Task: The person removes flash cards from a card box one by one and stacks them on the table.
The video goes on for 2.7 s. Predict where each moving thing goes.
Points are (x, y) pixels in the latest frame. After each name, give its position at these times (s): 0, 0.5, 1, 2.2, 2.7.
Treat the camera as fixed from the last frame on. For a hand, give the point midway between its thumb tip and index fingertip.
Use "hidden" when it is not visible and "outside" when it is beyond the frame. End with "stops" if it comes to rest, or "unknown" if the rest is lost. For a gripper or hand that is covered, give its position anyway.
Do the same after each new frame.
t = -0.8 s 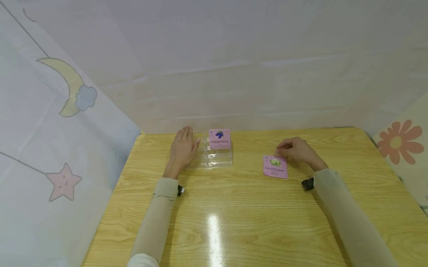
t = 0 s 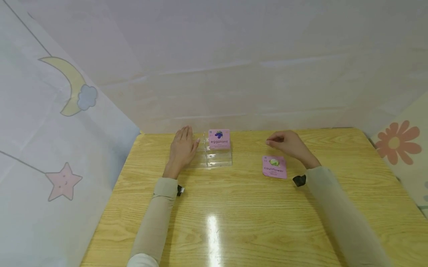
right hand: (271, 142) (260, 138) (244, 135) (227, 132) unknown

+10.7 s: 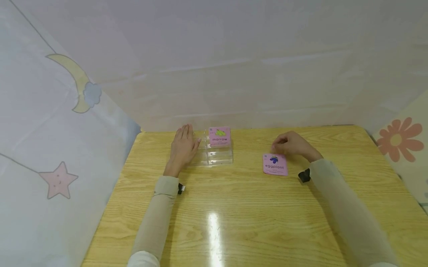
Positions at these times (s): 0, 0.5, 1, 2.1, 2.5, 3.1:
right hand: (277, 147) (269, 140) (254, 134) (225, 133) (223, 132) (222, 131)

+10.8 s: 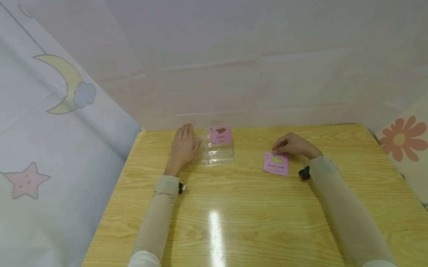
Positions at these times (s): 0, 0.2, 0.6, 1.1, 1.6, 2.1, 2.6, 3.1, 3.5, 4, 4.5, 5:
right hand: (278, 152) (278, 150) (276, 145) (271, 142) (265, 137) (256, 132) (242, 127) (227, 131) (222, 133) (221, 132) stops

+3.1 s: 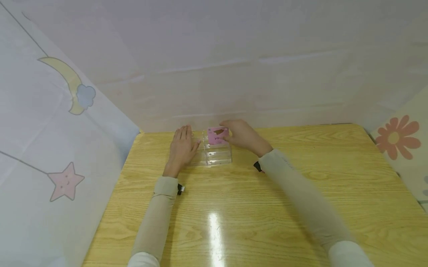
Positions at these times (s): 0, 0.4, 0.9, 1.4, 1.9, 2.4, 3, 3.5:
right hand: (225, 132) (220, 134) (219, 133) (219, 132) (219, 130) (220, 132) (222, 130) (231, 122)

